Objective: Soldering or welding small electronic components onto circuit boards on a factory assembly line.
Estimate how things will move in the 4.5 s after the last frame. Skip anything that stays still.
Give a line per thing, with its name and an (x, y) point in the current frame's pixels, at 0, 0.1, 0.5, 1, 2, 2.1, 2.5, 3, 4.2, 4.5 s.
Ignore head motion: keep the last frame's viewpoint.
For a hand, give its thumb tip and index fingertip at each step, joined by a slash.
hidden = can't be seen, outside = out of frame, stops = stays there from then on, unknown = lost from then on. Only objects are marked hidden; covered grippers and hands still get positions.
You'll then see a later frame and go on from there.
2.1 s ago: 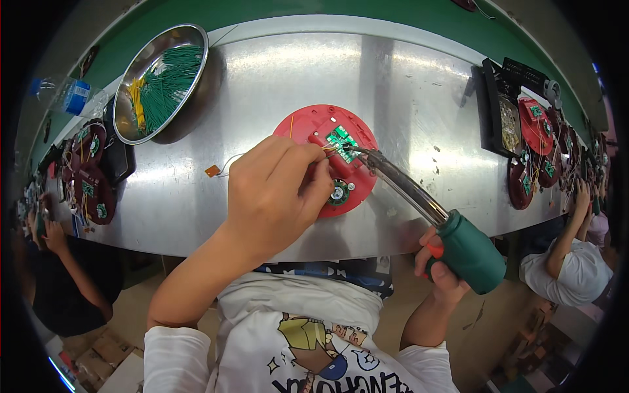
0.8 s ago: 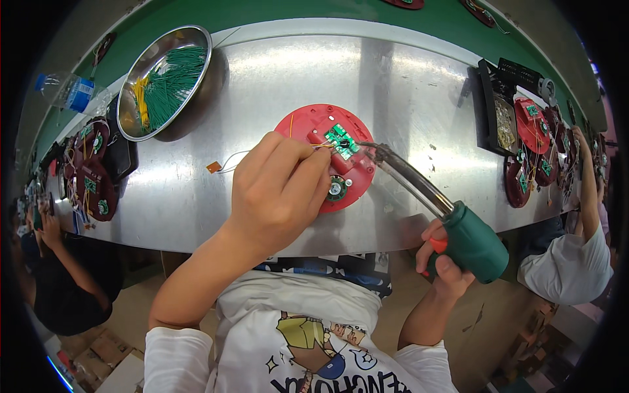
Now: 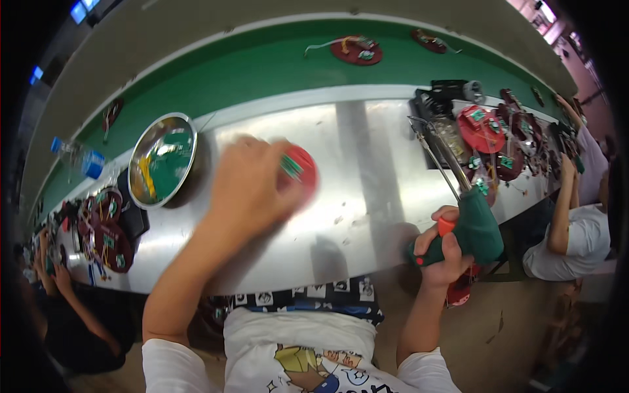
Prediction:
green soldering gun: (474, 216) (480, 209) (484, 225) (489, 230) (489, 215) (489, 216) (491, 218) (417, 247) (398, 253) (394, 260)
bright red disc with circuit board: (292, 177) (271, 129) (242, 49) stops
maroon disc with circuit board: (356, 50) (356, 50) (369, 54) (352, 77) (271, 207) stops
left hand: (293, 183)/(285, 150) (268, 134)/(258, 109) (373, 41)/(357, 37) (350, 59)/(338, 63) (188, 140)/(188, 137) (187, 139)/(186, 137) (187, 146)/(184, 143) (255, 214)/(253, 207) (263, 215)/(261, 209) (264, 218)/(264, 210)
right hand: (451, 234)/(447, 212) (459, 228)/(451, 207) (466, 229)/(461, 212) (471, 227)/(466, 214) (474, 222)/(467, 205) (473, 222)/(466, 206) (473, 223)/(466, 205) (392, 275)/(393, 236) (376, 284)/(375, 255) (369, 283)/(369, 258)

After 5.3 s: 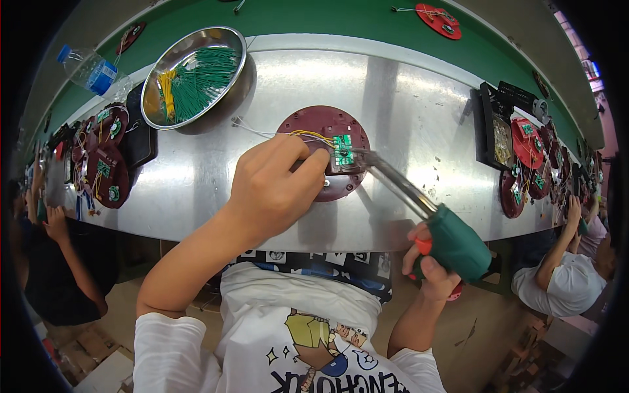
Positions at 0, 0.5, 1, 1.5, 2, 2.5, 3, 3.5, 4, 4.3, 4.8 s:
green soldering gun: (451, 236) (488, 216) (495, 219) (503, 229) (496, 234) (502, 233) (500, 230) (501, 230) (501, 232) (502, 233) (429, 240)
maroon disc with circuit board: (324, 153) (324, 153) (324, 153) (343, 154) (505, 48) stops
maroon disc with circuit board: (153, 4) (153, 4) (153, 4) (153, 4) outside (354, 87) (320, 162) stops
left hand: (313, 169)/(319, 160) (312, 171)/(321, 159) (321, 158)/(316, 154) (336, 163)/(330, 116) outside (334, 67)/(324, 70) (309, 154)/(296, 147) (178, 51)/(183, 48) (204, 65)/(205, 63) (201, 53)/(205, 49) (311, 167)/(313, 159)
right hand: (423, 258)/(422, 227) (465, 237)/(460, 209) (475, 235)/(468, 210) (483, 237)/(475, 213) (480, 236)/(475, 217) (485, 234)/(481, 212) (481, 228)/(479, 208) (482, 229)/(480, 209) (481, 231)/(479, 210) (482, 231)/(478, 210) (405, 254)/(410, 231)

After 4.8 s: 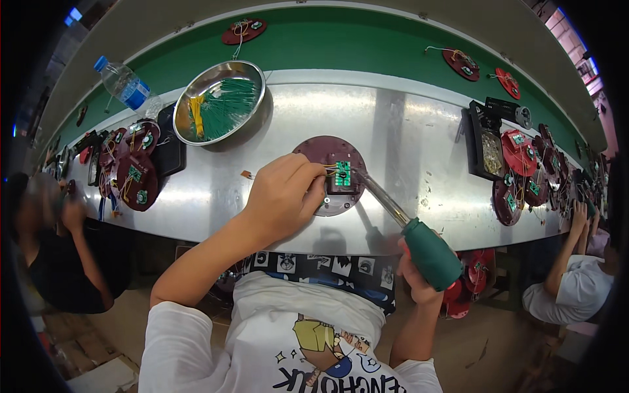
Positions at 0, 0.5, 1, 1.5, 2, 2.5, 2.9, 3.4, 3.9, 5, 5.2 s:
green soldering gun: (426, 248) (426, 242) (444, 236) (437, 241) (433, 243) (433, 237) (447, 233) (492, 223) (502, 227) stops
maroon disc with circuit board: (329, 175) (329, 175) (329, 175) (329, 175) (329, 175) (329, 175) (329, 175) (337, 169) (457, 66) stops
maroon disc with circuit board: (244, 31) (244, 31) (244, 31) (244, 31) (244, 31) (244, 31) (244, 31) (244, 31) (357, 32) (315, 181) (315, 181)
left hand: (319, 182)/(321, 175) (320, 181)/(321, 175) (322, 181)/(322, 174) (315, 184)/(321, 169) (318, 185)/(324, 176) (320, 183)/(326, 177) (319, 186)/(324, 179) (337, 188)/(347, 153) (356, 24)/(336, 17) (245, 100)/(249, 94) (247, 98)/(249, 92)
right hand: (404, 261)/(408, 240) (405, 262)/(407, 243) (424, 257)/(420, 231) (415, 263)/(415, 232) (409, 264)/(409, 235) (414, 263)/(413, 229) (427, 257)/(422, 232) (470, 236)/(465, 214) (486, 225)/(482, 212) stops

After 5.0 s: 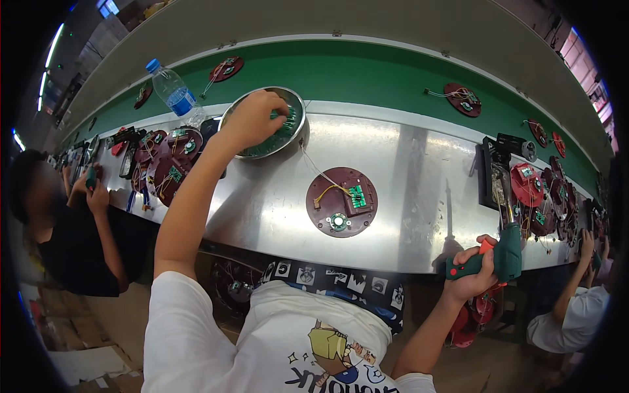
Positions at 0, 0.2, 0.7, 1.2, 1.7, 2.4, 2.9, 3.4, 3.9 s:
green soldering gun: (508, 249) (508, 249) (507, 247) (436, 265) (433, 264) (437, 265) (452, 256) stops
left hand: (284, 123)/(288, 118) (285, 122)/(287, 117) (285, 107)/(287, 103) (339, 207)/(340, 201) (337, 206)/(340, 201) (335, 211)/(340, 202) (337, 213)/(341, 202) (336, 208)/(339, 201) (303, 188)/(305, 180)
right hand: (491, 252)/(487, 237) (493, 251)/(487, 236) (489, 253)/(485, 238) (416, 281)/(420, 257) (412, 281)/(415, 262) (413, 280)/(415, 264) (431, 277)/(429, 255) (430, 275)/(429, 254) (426, 276)/(427, 250)

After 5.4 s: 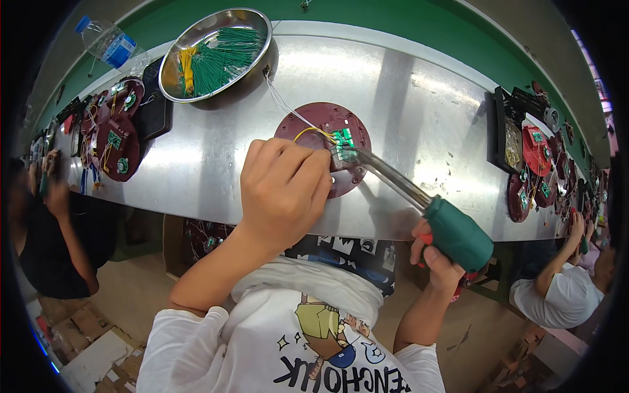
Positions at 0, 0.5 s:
green soldering gun: (450, 228) (466, 228)
right hand: (427, 253)/(429, 213) (440, 250)/(437, 219)

